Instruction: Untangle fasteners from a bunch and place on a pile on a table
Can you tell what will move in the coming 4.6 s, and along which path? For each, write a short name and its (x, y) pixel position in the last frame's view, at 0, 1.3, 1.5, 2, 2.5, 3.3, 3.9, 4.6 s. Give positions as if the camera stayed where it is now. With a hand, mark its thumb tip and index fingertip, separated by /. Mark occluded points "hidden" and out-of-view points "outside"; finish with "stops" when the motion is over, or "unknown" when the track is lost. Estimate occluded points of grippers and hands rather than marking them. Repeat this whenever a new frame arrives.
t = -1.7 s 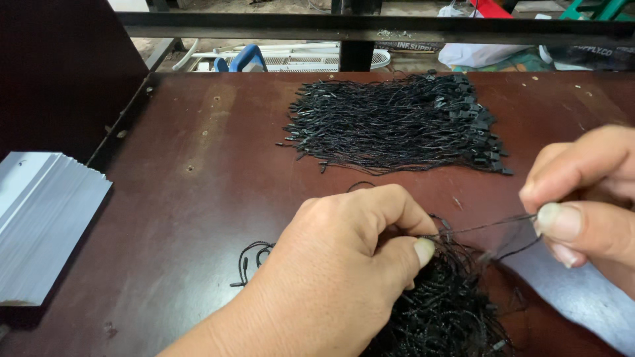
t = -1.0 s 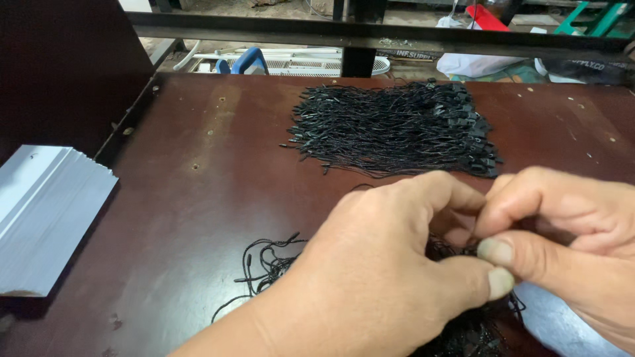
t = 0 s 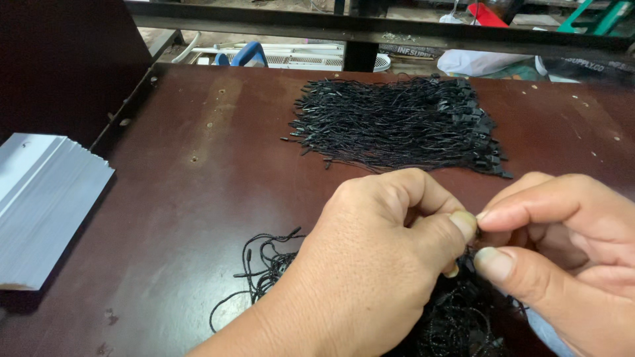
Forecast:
black string tag fastener: (477, 234) (483, 181) (489, 164) (465, 164) (425, 162) (413, 161) (415, 133) (404, 111)
left hand: (463, 226)/(465, 249) (501, 192)/(495, 179) (470, 183)/(456, 214) (405, 154)/(383, 181) (328, 128)/(309, 168) (298, 148)/(304, 158) (309, 110)/(303, 142) (315, 102)/(312, 116)
right hand: (487, 262)/(490, 221) (489, 172)/(492, 172) (506, 136)/(504, 140) (534, 142)/(536, 145) (532, 144)/(533, 149) (529, 154)/(527, 144) (530, 129)/(526, 129) (496, 113)/(491, 112)

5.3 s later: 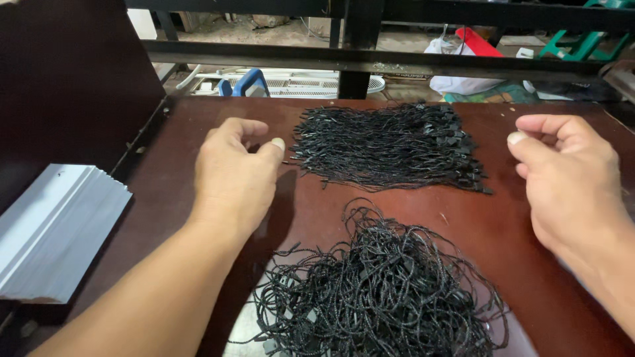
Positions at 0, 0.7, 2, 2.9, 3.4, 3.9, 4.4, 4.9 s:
black string tag fastener: hidden hidden (441, 266) (441, 264) (443, 257) (441, 247) (458, 250) (455, 223)
left hand: (276, 142)/(267, 133) (373, 249)/(357, 244) (380, 256)/(350, 255) (378, 253)/(349, 254) (377, 253)/(346, 255) (376, 252)/(345, 256) (428, 230)/(421, 173) (435, 246)/(431, 266)
right hand: (514, 133)/(521, 124) (431, 258)/(425, 258) (446, 260)/(443, 263) (448, 257)/(435, 261) (451, 251)/(451, 252) (461, 245)/(435, 236) (471, 250)/(457, 238) (485, 202)/(479, 190)

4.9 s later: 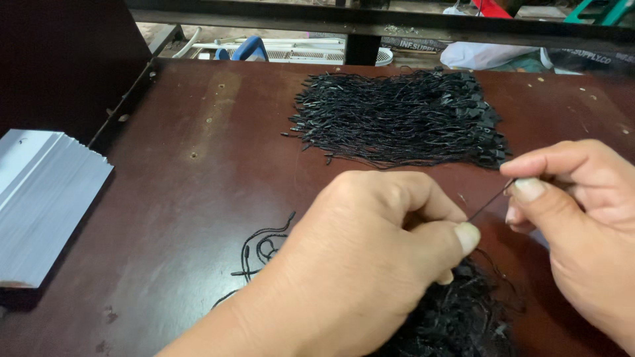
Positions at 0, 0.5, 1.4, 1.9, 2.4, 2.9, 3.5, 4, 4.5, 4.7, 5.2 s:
black string tag fastener: (486, 205) (466, 183) (494, 193) (498, 192) (511, 184) (499, 185) (432, 154) (419, 99) hidden hidden hidden
left hand: (469, 234)/(462, 258) (418, 184)/(414, 202) (416, 241)/(412, 252) (422, 212)/(421, 185) (474, 217)/(473, 234) (427, 204)/(433, 242) (314, 141)/(326, 155) (327, 96)/(325, 103) (326, 101)/(322, 102) (410, 158)/(389, 182) (407, 235)/(382, 241)
right hand: (518, 182)/(512, 168) (531, 166)/(524, 157) (597, 153)/(606, 134) (563, 165)/(558, 148) (576, 149)/(576, 135) (590, 151)/(587, 138) (554, 142)/(547, 142) (517, 98)/(513, 106) (533, 103)/(530, 87) (491, 184)/(480, 169) (463, 254)/(475, 268)

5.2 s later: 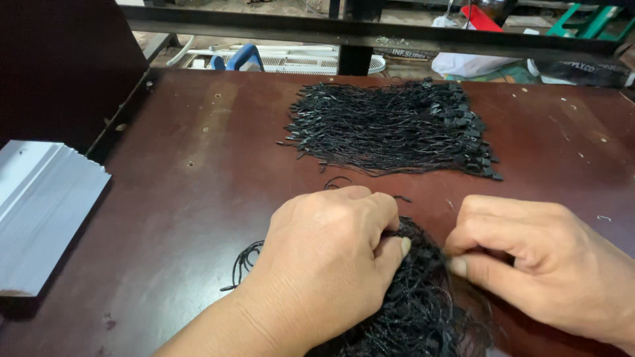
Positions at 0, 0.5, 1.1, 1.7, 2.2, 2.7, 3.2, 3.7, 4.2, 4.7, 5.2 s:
black string tag fastener: hidden hidden (398, 210) (430, 227) (430, 231) (465, 228) (473, 185) (415, 118) (398, 119) hidden hidden
left hand: (397, 240)/(373, 245) (366, 226)/(347, 235) (393, 217)/(398, 216) (423, 235)/(415, 230) (397, 233)/(413, 237) (486, 234)/(460, 166) (419, 213)/(388, 248) (318, 120)/(316, 138) (316, 119)/(315, 126) (382, 222)/(364, 224) (383, 231)/(367, 238)
right hand: (450, 258)/(462, 271) (454, 252)/(466, 269) (477, 219)/(468, 210) (429, 241)/(432, 246) (445, 225)/(442, 229) (475, 225)/(460, 225) (538, 151)/(538, 143) (513, 116)/(509, 108) (485, 120)/(480, 114) (435, 223)/(417, 209) (424, 256)/(413, 257)

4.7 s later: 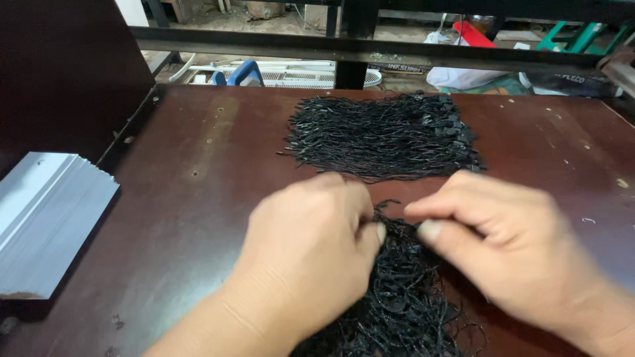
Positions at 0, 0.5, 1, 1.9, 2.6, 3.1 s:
black string tag fastener: hidden (405, 256) (430, 252) (441, 250) (499, 212) (561, 170)
left hand: (375, 226)/(358, 229) (377, 236)/(362, 243) (376, 237)/(364, 236) (376, 236)/(361, 238) (372, 239)/(360, 242) (371, 237)/(358, 236)
right hand: (424, 227)/(408, 214) (415, 258)/(405, 259) (445, 244)/(446, 251) (451, 243)/(434, 232) (567, 165)/(555, 162) (606, 177)/(602, 130)

